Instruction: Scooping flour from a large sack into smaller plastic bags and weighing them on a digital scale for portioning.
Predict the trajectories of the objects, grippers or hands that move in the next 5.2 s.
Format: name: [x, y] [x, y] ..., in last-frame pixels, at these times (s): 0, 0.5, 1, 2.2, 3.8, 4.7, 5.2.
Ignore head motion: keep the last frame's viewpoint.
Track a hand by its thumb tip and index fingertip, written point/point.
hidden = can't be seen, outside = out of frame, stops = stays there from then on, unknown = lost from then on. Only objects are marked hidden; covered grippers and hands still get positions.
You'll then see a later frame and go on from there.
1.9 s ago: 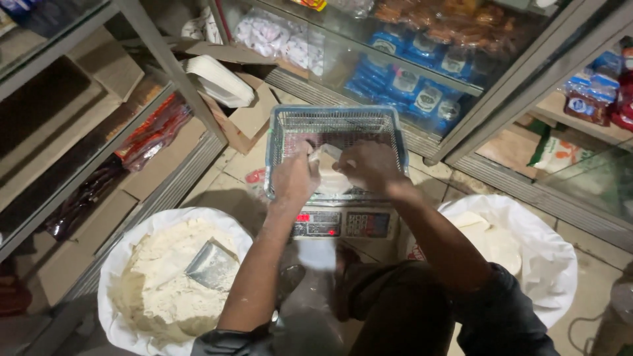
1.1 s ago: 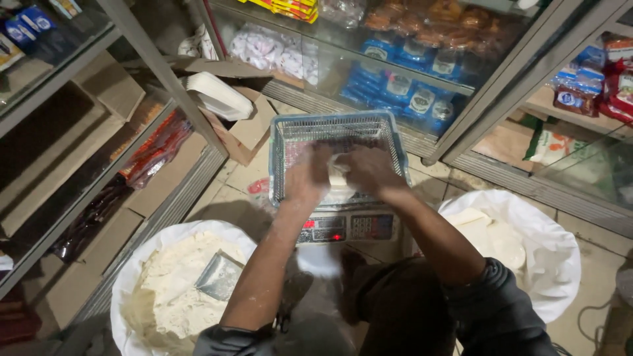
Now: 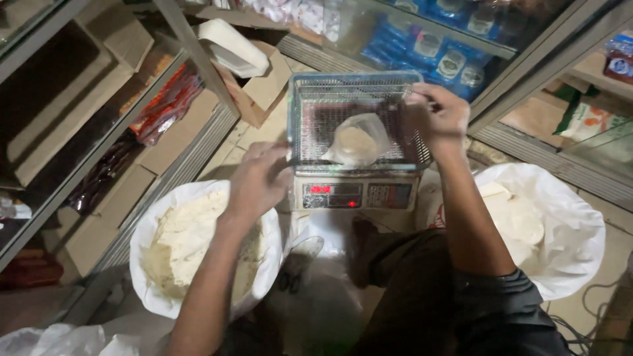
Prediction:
small clear plastic bag of flour: [357, 141] [357, 141] [357, 141] [357, 141] [344, 145] [338, 149] [338, 149]
metal flour scoop: [236, 238] [236, 238] [221, 242] [163, 223] [375, 136] [398, 131] [255, 189]
left hand: [288, 173]/[288, 153] [189, 211]/[187, 204] [201, 221]/[198, 214] [119, 210]/[169, 202] [309, 132]/[308, 143] [207, 190]/[226, 185] [200, 195]/[207, 190]
right hand: [411, 103]/[410, 93] [459, 110]/[457, 106] [222, 223]/[213, 221] [198, 207]/[201, 214] [406, 136]/[381, 111] [413, 132]/[421, 122] [272, 172]/[275, 160]

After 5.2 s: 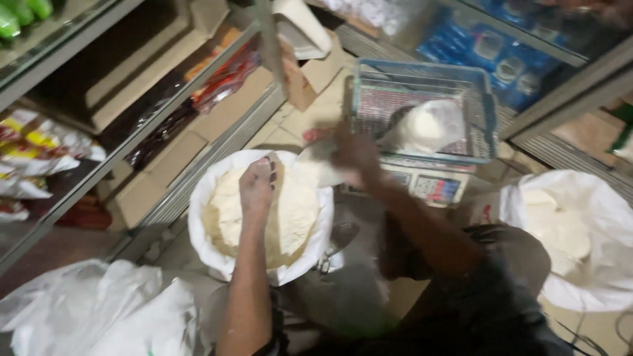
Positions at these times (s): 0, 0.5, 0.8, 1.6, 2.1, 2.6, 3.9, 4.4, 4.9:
small clear plastic bag of flour: [427, 128] [427, 128] [427, 128] [418, 134] [415, 132] [415, 132] [415, 132] [409, 134] [418, 128]
metal flour scoop: [320, 163] [298, 169] [430, 95] [444, 126] [472, 117] [482, 115] [457, 101] [443, 123] [441, 126]
left hand: [265, 162]/[269, 159] [267, 166]/[272, 157] [326, 150]/[329, 142] [403, 125]/[402, 120] [370, 123]/[371, 115] [366, 131]/[365, 121] [318, 155]/[317, 145] [401, 134]/[397, 125] [401, 127]/[390, 119]
right hand: [335, 150]/[340, 139] [324, 131]/[321, 136] [467, 89]/[472, 82] [450, 120]/[457, 112] [491, 121]/[498, 111] [501, 118]/[507, 106] [497, 86]/[499, 79] [452, 124]/[462, 109] [446, 121]/[453, 114]

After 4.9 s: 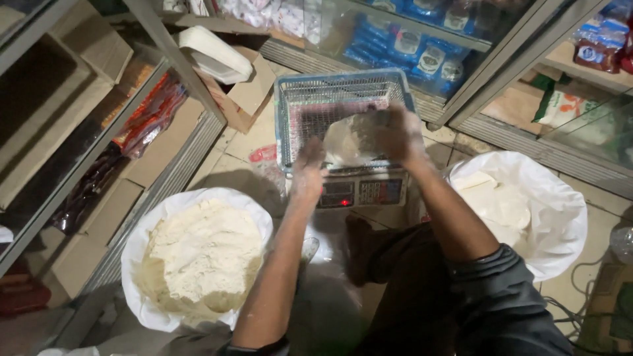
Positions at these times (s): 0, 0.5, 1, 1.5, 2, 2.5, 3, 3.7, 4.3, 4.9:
small clear plastic bag of flour: [341, 143] [341, 143] [341, 143] [341, 143] [341, 143] [341, 143] [349, 142] [343, 139] [346, 134] [348, 131]
metal flour scoop: [370, 134] [392, 125] [395, 127] [240, 210] [207, 240] [217, 249] stops
left hand: [324, 147]/[316, 138] [266, 174]/[264, 161] [268, 181]/[270, 167] [185, 209]/[183, 196] [174, 216]/[169, 204] [272, 158]/[267, 150] [325, 134]/[324, 135] [352, 128]/[352, 110] [320, 121]/[320, 119] [328, 116]/[324, 118]
right hand: [372, 129]/[378, 120] [394, 128]/[401, 116] [409, 129]/[409, 117] [262, 193]/[251, 173] [211, 232]/[204, 228] [380, 95]/[380, 101] [366, 123]/[362, 125] [340, 135]/[342, 122] [364, 113]/[363, 101] [375, 121]/[362, 101]

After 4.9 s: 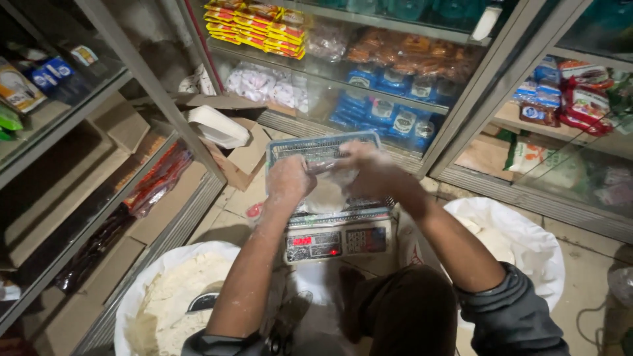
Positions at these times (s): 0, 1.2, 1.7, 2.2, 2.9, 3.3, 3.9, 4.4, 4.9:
small clear plastic bag of flour: [325, 188] [325, 182] [327, 190] [329, 187] [328, 185] [327, 187] [334, 190] [333, 193] [338, 184]
left hand: [308, 176]/[306, 178] [333, 184]/[307, 148] [328, 190]/[324, 188] [334, 192]/[317, 166] [341, 192]/[332, 193] [337, 184]/[333, 179] [342, 176]/[334, 180] [343, 186]/[332, 181] [352, 189]/[345, 180]
right hand: [349, 178]/[337, 162] [328, 176]/[329, 177] [328, 187]/[327, 182] [326, 170]/[325, 166] [326, 185]/[323, 172] [320, 183]/[321, 174] [327, 159]/[327, 163] [317, 172]/[314, 172] [323, 200]/[315, 192]

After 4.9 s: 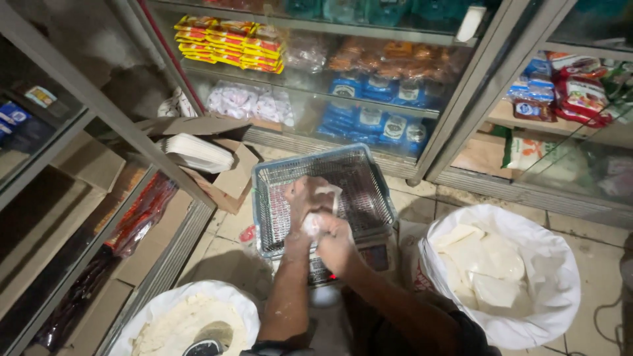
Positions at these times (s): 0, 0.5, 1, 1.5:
small clear plastic bag of flour: [324, 208] [316, 208] [318, 220] [313, 213]
left hand: [340, 211]/[333, 201] [316, 196]/[312, 195] [327, 213]/[312, 187] [318, 200]/[309, 202]
right hand: [310, 229]/[301, 220] [304, 275]/[298, 283] [303, 195]/[304, 193] [314, 202]/[316, 196]

